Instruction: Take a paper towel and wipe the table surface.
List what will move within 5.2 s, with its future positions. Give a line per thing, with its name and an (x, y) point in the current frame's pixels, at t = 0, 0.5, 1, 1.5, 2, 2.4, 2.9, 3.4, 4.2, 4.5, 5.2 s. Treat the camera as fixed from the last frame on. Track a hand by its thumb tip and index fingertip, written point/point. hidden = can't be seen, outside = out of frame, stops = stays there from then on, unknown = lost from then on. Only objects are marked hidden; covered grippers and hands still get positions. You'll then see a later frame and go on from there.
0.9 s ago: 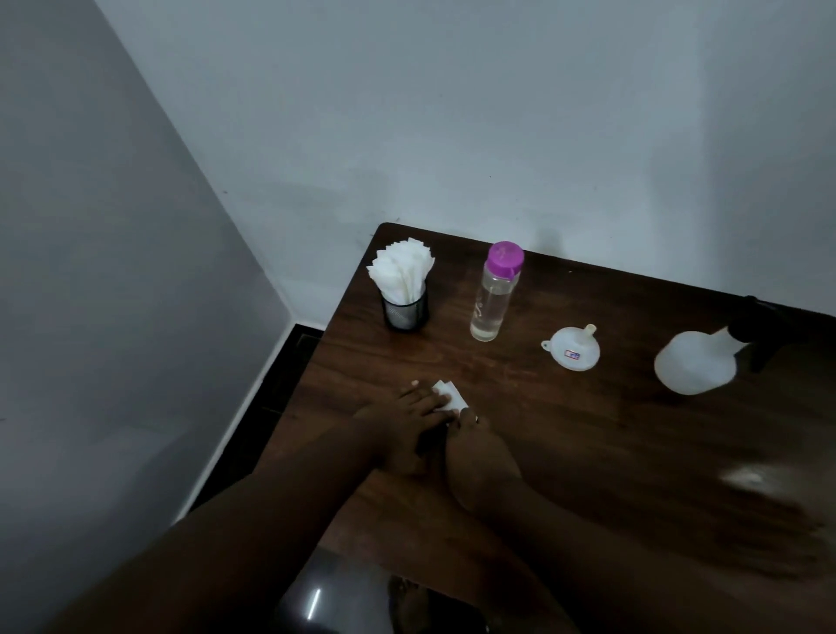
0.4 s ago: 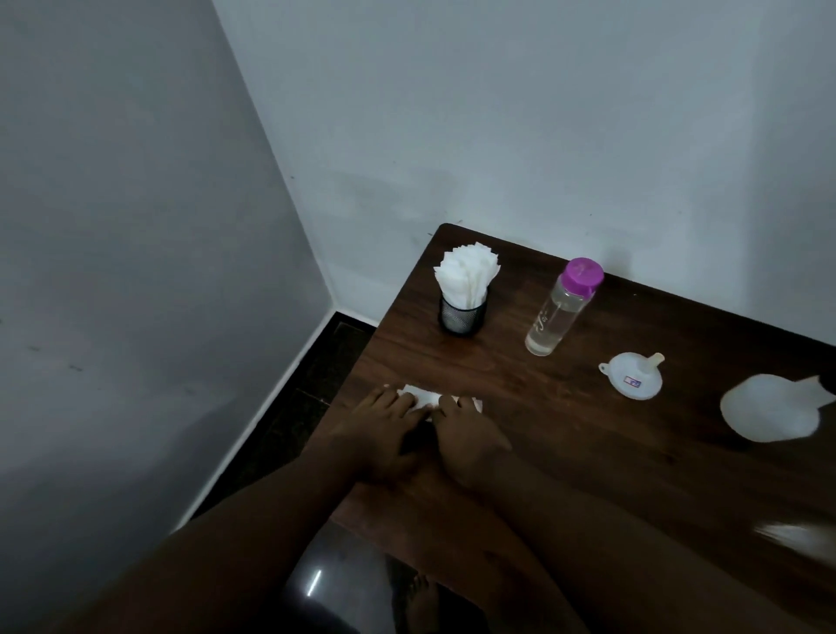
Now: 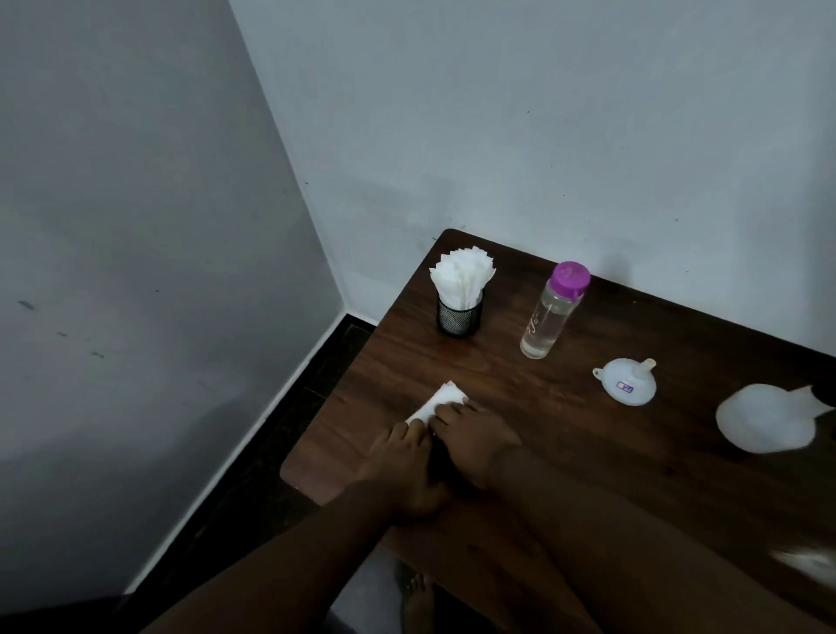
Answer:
folded white paper towel: (436, 405) (497, 445) (611, 494) (738, 538) outside outside outside (673, 551) (451, 423) (428, 433) (506, 477)
left hand: (454, 480)/(436, 439) (564, 537)/(519, 461) (688, 606)/(634, 510) outside/(765, 572) outside outside outside (621, 624)/(617, 565) (430, 471)/(451, 427) (413, 496)/(414, 450) (559, 598)/(523, 521)
right hand: (443, 443)/(431, 418) (513, 476)/(490, 448) (633, 526)/(602, 497) (778, 586)/(735, 553) outside outside outside (679, 605)/(672, 584) (451, 466)/(450, 444) (438, 457)/(432, 442) (530, 506)/(506, 490)

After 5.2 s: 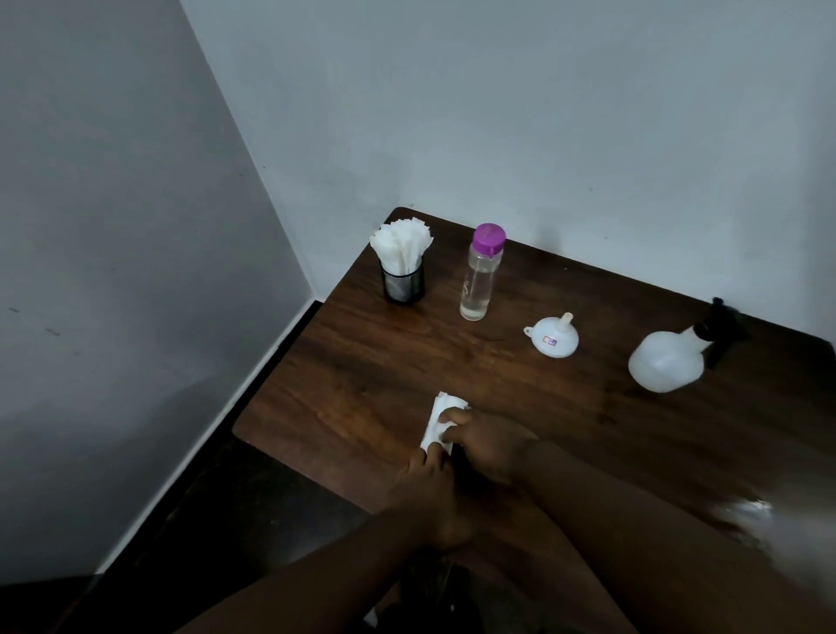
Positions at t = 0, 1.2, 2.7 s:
folded white paper towel: (439, 421) (718, 523) outside
left hand: (478, 516)/(454, 459) outside/(747, 573) outside
right hand: (459, 445)/(441, 434) (734, 556)/(698, 529) outside

